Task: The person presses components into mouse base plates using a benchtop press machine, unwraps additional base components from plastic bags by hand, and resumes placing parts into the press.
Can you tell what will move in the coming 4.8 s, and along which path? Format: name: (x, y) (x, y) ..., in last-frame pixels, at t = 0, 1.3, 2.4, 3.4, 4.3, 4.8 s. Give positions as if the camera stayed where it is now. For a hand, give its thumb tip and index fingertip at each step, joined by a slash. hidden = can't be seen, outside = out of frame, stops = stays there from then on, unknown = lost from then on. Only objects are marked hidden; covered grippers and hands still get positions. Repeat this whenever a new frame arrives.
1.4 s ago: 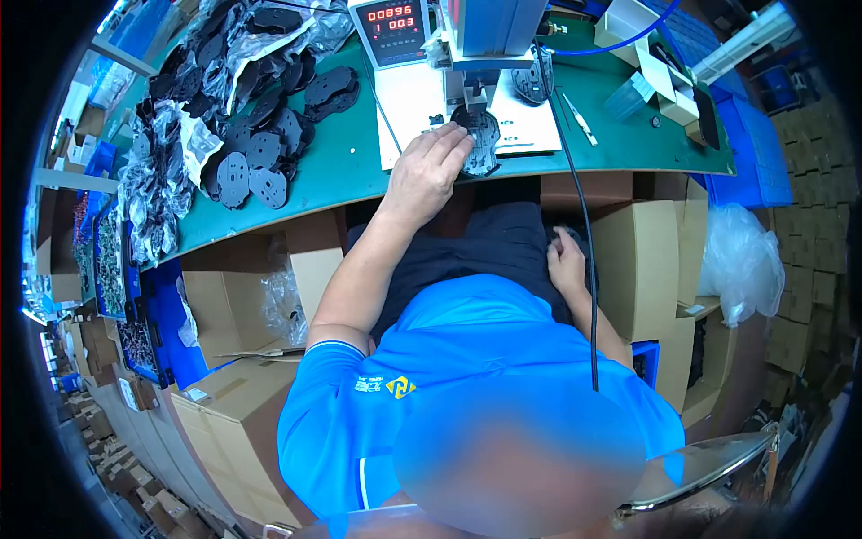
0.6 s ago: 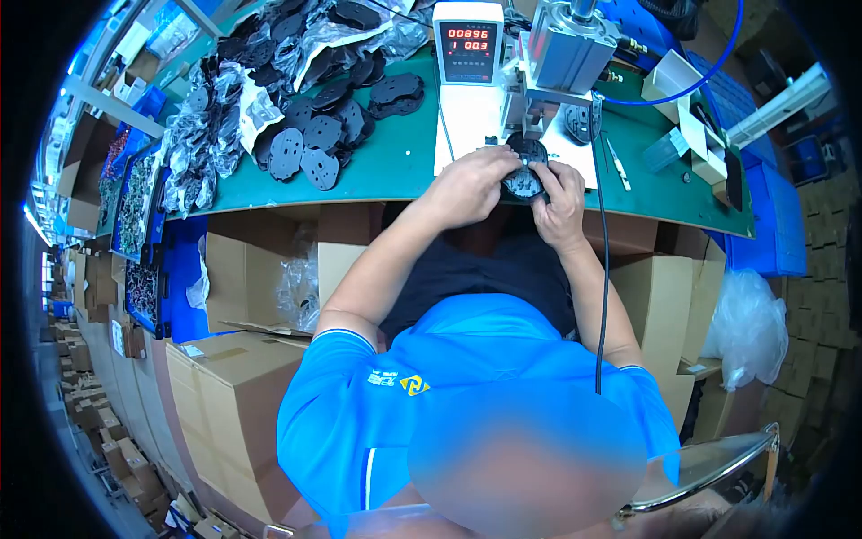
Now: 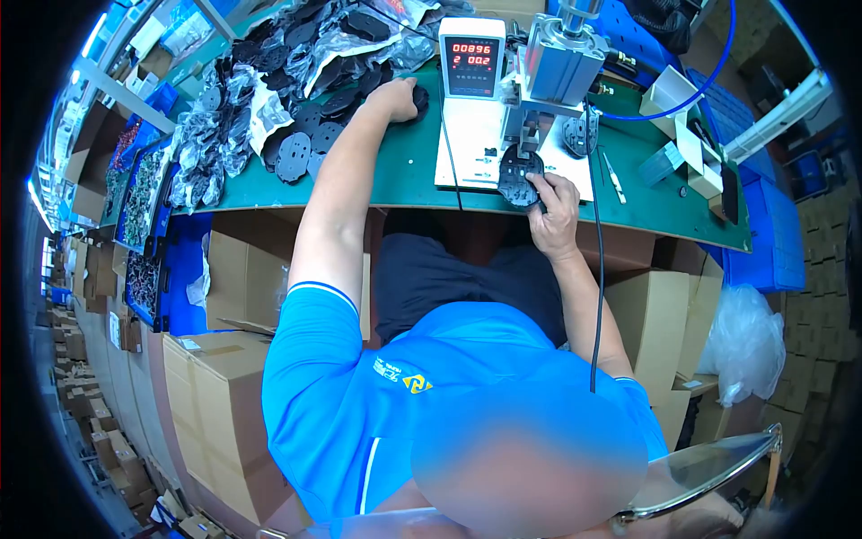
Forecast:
black mouse base plate: (520, 177) (519, 177) (583, 327) hidden hidden hidden
black mouse base plate: (408, 98) (432, 163) (524, 176) (522, 184) (521, 176) (520, 176)
black mouse base plate: (411, 110) (411, 110) (411, 110) (411, 110) (413, 136) (417, 189)
left hand: (407, 109)/(410, 79) (424, 170)/(428, 162) (499, 188)/(524, 172) (494, 193)/(524, 172) (418, 151)/(411, 145) (403, 217)/(412, 182)
right hand: (532, 204)/(531, 176) (536, 203)/(531, 177) (582, 328)/(586, 326) (534, 206)/(534, 175) stops

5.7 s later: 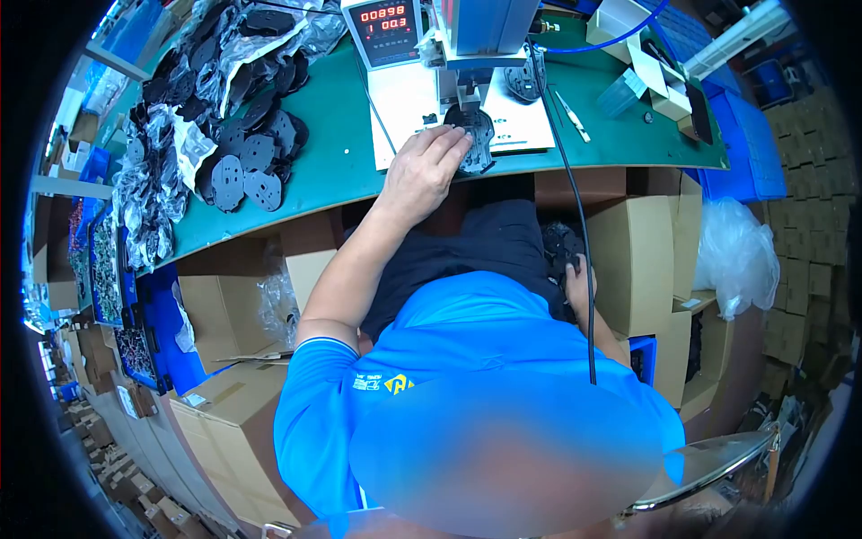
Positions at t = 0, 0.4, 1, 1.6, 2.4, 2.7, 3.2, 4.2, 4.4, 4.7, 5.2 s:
black mouse base plate: (470, 140) (471, 140) (469, 147) (465, 140) (464, 140) (467, 141) (494, 203) hidden hidden hidden hidden
black mouse base plate: (257, 152) (257, 152) (257, 152) (257, 152) (267, 157) (335, 169) (366, 175) (469, 139) stops
left hand: (450, 159)/(468, 137) (445, 162)/(468, 136) (448, 164)/(466, 136) (311, 156)/(279, 144) (283, 159)/(267, 135) (363, 202)/(361, 174) (365, 205)/(374, 170) (467, 160)/(481, 135) (466, 163)/(480, 137) (465, 167)/(481, 139) (329, 159)/(303, 148)
right hand: (568, 265)/(575, 253) (531, 218)/(535, 191) (489, 168)/(479, 135) (494, 164)/(478, 133) (493, 165)/(479, 133) (492, 165)/(479, 133) (506, 216)/(504, 194) (526, 217)/(526, 198) (506, 185)/(506, 162) (492, 165)/(484, 134) (488, 164)/(480, 134)

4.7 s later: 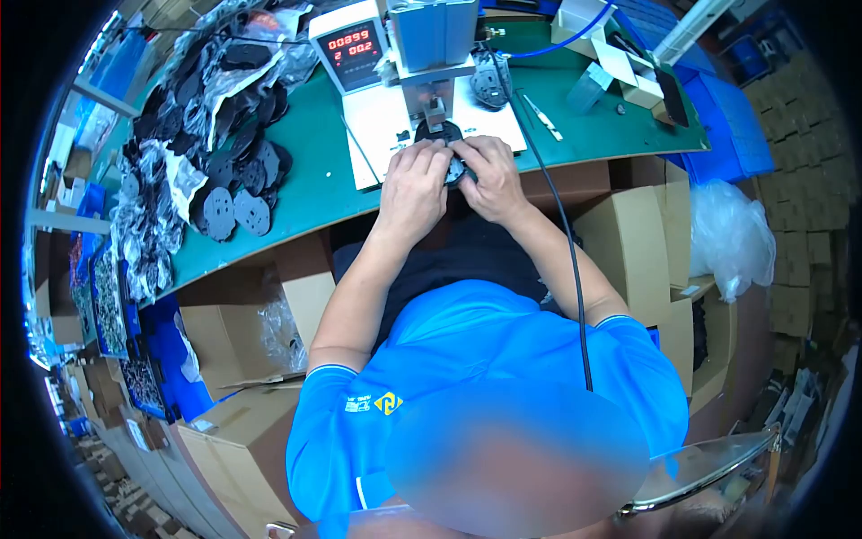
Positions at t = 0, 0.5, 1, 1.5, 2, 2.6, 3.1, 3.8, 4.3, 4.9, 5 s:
black mouse base plate: (442, 151) (439, 151) (439, 151) (439, 151) (437, 152) (538, 236) (559, 269) hidden hidden hidden hidden
black mouse base plate: (252, 212) (252, 212) (247, 205) (260, 203) (285, 194) (445, 151) (444, 151) (447, 153) (444, 151) stops
black mouse base plate: hidden hidden hidden hidden hidden (265, 202) (265, 202) (265, 202) (265, 202) (276, 201) (287, 203)
left hand: (439, 178)/(450, 149) (311, 183)/(286, 175) (262, 196)/(228, 207) (260, 201)/(225, 202) (274, 203)/(266, 186) (427, 175)/(443, 151) (431, 173)/(441, 149) (424, 178)/(439, 150) (425, 177)/(437, 152) (311, 212)/(278, 200) (322, 219)/(289, 205)
right hand: (465, 173)/(454, 144) (462, 173)/(451, 145) (461, 172)/(452, 144) (461, 172)/(450, 143) (462, 171)/(451, 144) (541, 239)/(543, 227) (557, 276)/(562, 273) (468, 177)/(460, 146) (464, 175)/(450, 147) stops

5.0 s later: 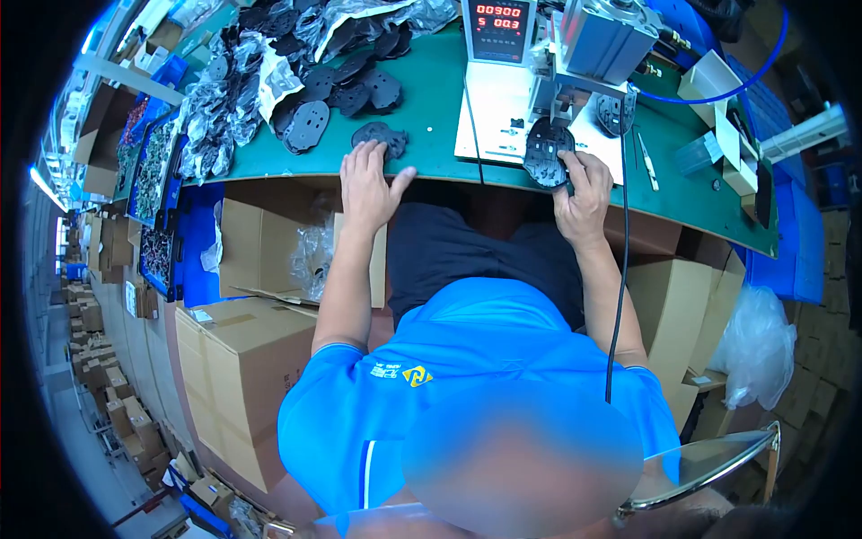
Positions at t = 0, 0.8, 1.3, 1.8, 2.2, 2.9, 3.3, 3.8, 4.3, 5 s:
black mouse base plate: (548, 152) (554, 184) (602, 300) hidden hidden hidden hidden hidden hidden hidden
black mouse base plate: (380, 140) (507, 162) (554, 155) (553, 154) (551, 154) (548, 153) (548, 154) (548, 152) (549, 152) (608, 291)
black mouse base plate: (350, 98) (350, 98) (350, 98) (350, 98) (350, 98) (350, 98) (354, 94) (422, 136) (419, 172) (553, 153)
left hand: (408, 169)/(380, 143) (483, 181)/(510, 159) (531, 165)/(555, 152) (527, 161)/(554, 150) (524, 164)/(552, 150) (408, 122)/(408, 87) (368, 111)/(367, 96) (430, 157)/(420, 130) (413, 186)/(412, 167) (541, 165)/(559, 151)
right hand: (558, 181)/(562, 153) (573, 208)/(572, 184) (603, 302)/(602, 306) (586, 273)/(593, 265) (571, 214)/(576, 196) (558, 183)/(561, 151) (556, 182)/(561, 151) (558, 182)/(560, 151) (566, 182)/(563, 150) (607, 293)/(614, 289)

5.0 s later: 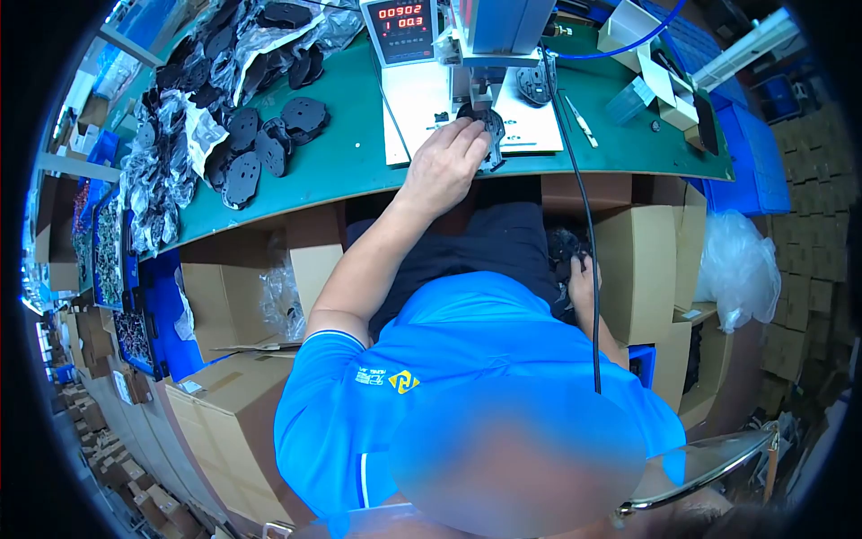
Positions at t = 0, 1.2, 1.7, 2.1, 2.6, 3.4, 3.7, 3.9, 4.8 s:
black mouse base plate: (482, 137) (482, 141) (479, 139) (478, 138) (478, 138) (500, 147) (539, 219) (570, 247) hidden
black mouse base plate: (271, 152) (271, 152) (271, 152) (273, 144) (313, 155) (364, 181) (473, 158) (479, 136) (478, 141)
left hand: (472, 152)/(487, 134) (461, 168)/(483, 134) (307, 153)/(274, 129) (275, 165)/(258, 139) (290, 157)/(288, 138) (357, 206)/(364, 176) (454, 181)/(473, 159) (464, 154)/(481, 133) (462, 161)/(479, 135)
right hand: (573, 258)/(579, 252) (503, 163)/(492, 130) (500, 161)/(490, 130) (498, 161)/(490, 131) (492, 158)/(489, 131) (508, 164)/(513, 139) (542, 230)/(547, 211) (566, 254)/(571, 250) (501, 165)/(492, 131)

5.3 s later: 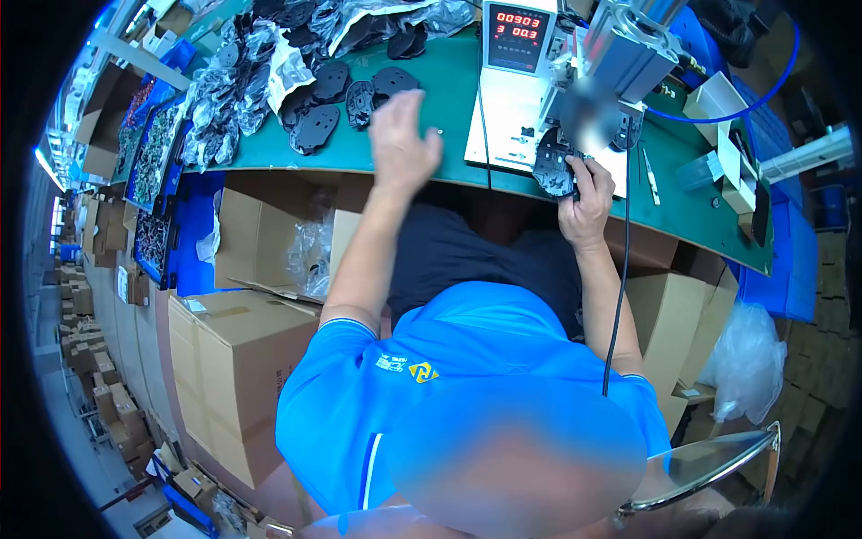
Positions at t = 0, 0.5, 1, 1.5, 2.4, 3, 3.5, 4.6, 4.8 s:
black mouse base plate: (556, 163) (558, 163) (560, 162) (581, 203) hidden hidden hidden hidden hidden
black mouse base plate: (360, 104) (375, 121) (449, 155) (541, 171) (563, 164) (563, 168) (558, 163) (558, 163) (567, 167)
black mouse base plate: (395, 82) (395, 82) (395, 82) (395, 82) (395, 82) (395, 82) (395, 85) (438, 146) (432, 165)
left hand: (431, 131)/(421, 95) (387, 117)/(373, 108) (449, 159)/(443, 141) (519, 187)/(541, 173) (540, 182)/(566, 168) (540, 186)/(566, 167) (423, 86)/(379, 70) (436, 186)/(438, 151) (423, 185)/(437, 161)
right hand: (569, 189)/(568, 158) (573, 191)/(571, 159) (572, 190)/(571, 160) (587, 219)/(592, 197) (592, 282)/(599, 273) (569, 192)/(571, 163) (563, 188)/(570, 162) (568, 189)/(572, 163) (571, 189)/(578, 165)

